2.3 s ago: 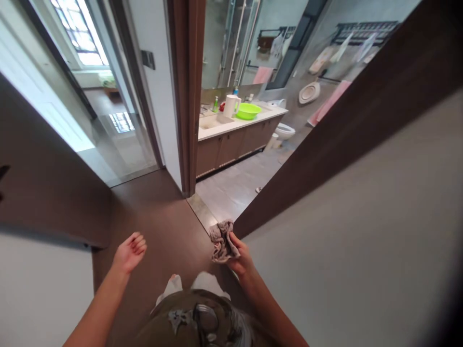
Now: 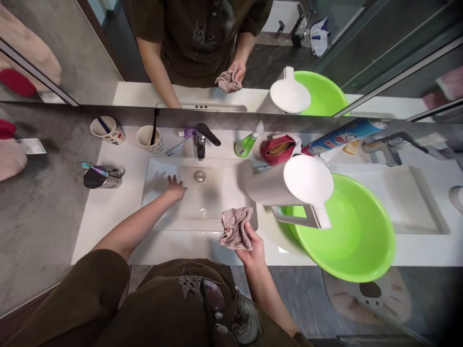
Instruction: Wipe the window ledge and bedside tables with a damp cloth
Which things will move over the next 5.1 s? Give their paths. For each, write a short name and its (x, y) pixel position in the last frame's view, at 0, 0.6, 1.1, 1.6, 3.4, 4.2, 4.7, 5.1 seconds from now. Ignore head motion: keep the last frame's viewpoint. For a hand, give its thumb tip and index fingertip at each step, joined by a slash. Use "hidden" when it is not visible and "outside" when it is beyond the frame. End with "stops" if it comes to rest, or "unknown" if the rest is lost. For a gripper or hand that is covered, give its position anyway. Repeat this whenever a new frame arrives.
pinkish-brown cloth: (236, 228) (246, 221) (247, 214) (229, 199) (173, 197) (194, 178) (194, 173) (204, 172)
left hand: (188, 193)/(191, 189) (179, 192)/(183, 187) (187, 186)/(190, 181) (188, 183)/(191, 175) (169, 185)/(172, 184) (191, 172)/(191, 169) (190, 159)/(189, 163) (200, 167)/(200, 162)
right hand: (242, 222)/(240, 219) (251, 215)/(250, 211) (251, 211)/(252, 207) (232, 196)/(232, 192) unknown

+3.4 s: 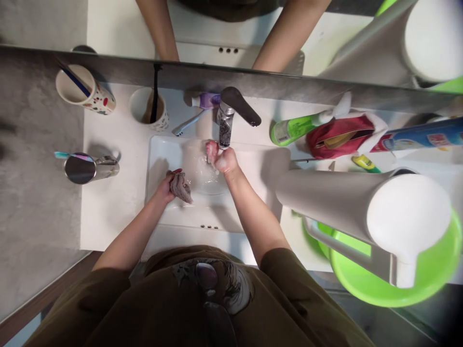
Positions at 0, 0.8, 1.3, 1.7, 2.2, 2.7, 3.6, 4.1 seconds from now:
pinkish-brown cloth: (181, 187) (207, 166) (208, 161) (220, 161) (189, 154) (219, 163) (202, 156) (181, 174)
left hand: (175, 173)/(179, 171) (203, 158)/(203, 153) (203, 141)/(201, 147) (216, 154)/(217, 146) (189, 143)/(193, 141) (216, 152)/(217, 144) (196, 143)/(200, 141) (180, 161)/(181, 162)

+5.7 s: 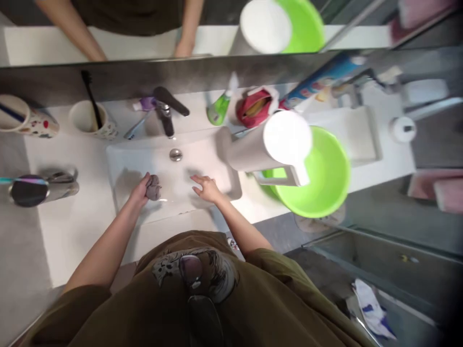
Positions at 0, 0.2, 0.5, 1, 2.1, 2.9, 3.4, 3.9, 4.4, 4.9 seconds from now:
pinkish-brown cloth: (153, 188) (159, 190) (185, 197) (229, 209) (185, 244) (162, 230) (148, 183) (154, 174) (149, 166) (151, 162)
green plastic basin: (313, 173) (313, 173) (315, 174) (309, 197) (248, 258) (220, 244) (221, 238) (219, 234) (214, 233) (209, 232)
left hand: (150, 172)/(154, 178) (164, 179)/(165, 177) (210, 187)/(212, 182) (243, 201)/(240, 195) (201, 241)/(196, 232) (174, 227)/(177, 221) (154, 184)/(156, 175) (161, 178)/(150, 152) (160, 173)/(169, 162) (162, 171)/(172, 158)
right hand: (196, 186)/(192, 185) (223, 197)/(225, 200) (305, 205)/(298, 211) (294, 225)/(301, 221) (250, 290)/(259, 277) (239, 281)/(248, 270) (231, 280)/(241, 274) (228, 277)/(238, 276) (225, 276)/(234, 274) (223, 276)/(231, 273)

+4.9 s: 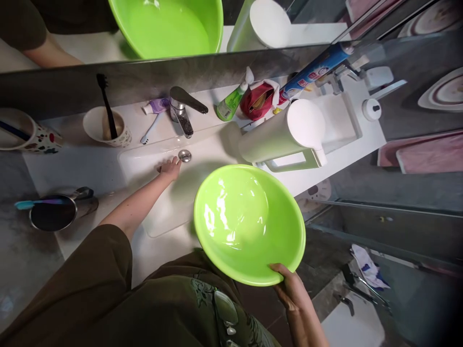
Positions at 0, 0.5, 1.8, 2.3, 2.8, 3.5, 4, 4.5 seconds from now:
pinkish-brown cloth: (162, 168) (162, 167) hidden hidden (182, 173) (169, 181) (169, 188) (180, 192)
green plastic basin: (250, 225) (248, 224) (245, 221) (247, 223) (244, 220) (251, 223) (282, 230) (315, 203)
left hand: (175, 175)/(182, 161) (175, 175)/(181, 162) (180, 173)/(185, 157) (181, 173)/(186, 157) (186, 173)/(186, 162) (176, 176)/(172, 169) (178, 180)/(174, 177) (187, 180)/(183, 183)
right hand: (269, 265)/(274, 260) (268, 263)/(272, 258) (269, 263)/(267, 251) (267, 262)/(266, 250) (270, 257)/(271, 252) (283, 257)/(284, 248) (312, 270)/(313, 261) (327, 238)/(326, 228)

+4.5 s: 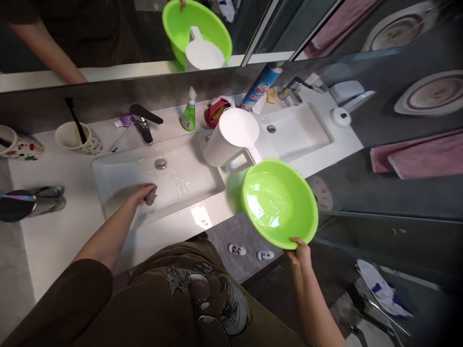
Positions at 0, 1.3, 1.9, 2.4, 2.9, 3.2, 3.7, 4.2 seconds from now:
pinkish-brown cloth: (150, 196) (192, 192) (193, 196) (196, 193) (202, 185) (213, 177) (212, 161) (170, 188)
green plastic basin: (279, 204) (283, 180) stops
white electric kettle: (231, 138) (196, 157) (201, 162) (209, 155) (211, 145) (223, 144) (232, 129) (235, 130)
left hand: (158, 185)/(154, 187) (197, 181)/(199, 178) (190, 186)/(195, 184) (193, 181)/(198, 181) (206, 177)/(196, 157) (219, 173)/(210, 150) (223, 157)/(211, 135) (167, 184)/(163, 177)
right hand: (288, 238)/(289, 229) (200, 148)/(212, 150) (162, 169)/(176, 164) (159, 163)/(174, 156) (241, 131)/(238, 144) (262, 140)/(254, 147) (238, 131)/(235, 123) (179, 181)/(173, 176)

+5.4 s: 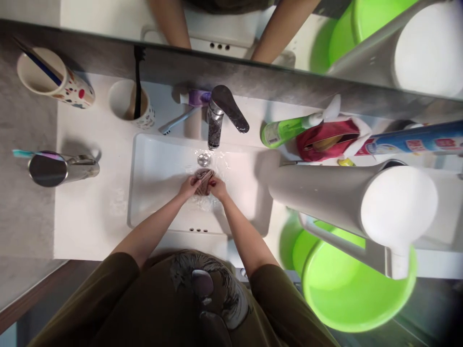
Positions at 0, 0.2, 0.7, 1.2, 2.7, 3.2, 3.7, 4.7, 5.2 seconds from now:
pinkish-brown cloth: (204, 182) (202, 184) (202, 185) (200, 183) (196, 177) (199, 189) (202, 175) (192, 168) (197, 176)
left hand: (200, 183)/(198, 181) (197, 184)/(195, 183) (205, 179)/(204, 183) (189, 181)/(193, 173) (187, 172)/(183, 168) unknown
right hand: (209, 184)/(209, 184) (208, 177)/(210, 178) (200, 189)/(207, 189) (213, 177)/(215, 169) (207, 174)/(207, 166) (195, 179)/(194, 183) (222, 197)/(218, 192) (198, 181)/(199, 176) (216, 174)/(216, 170)

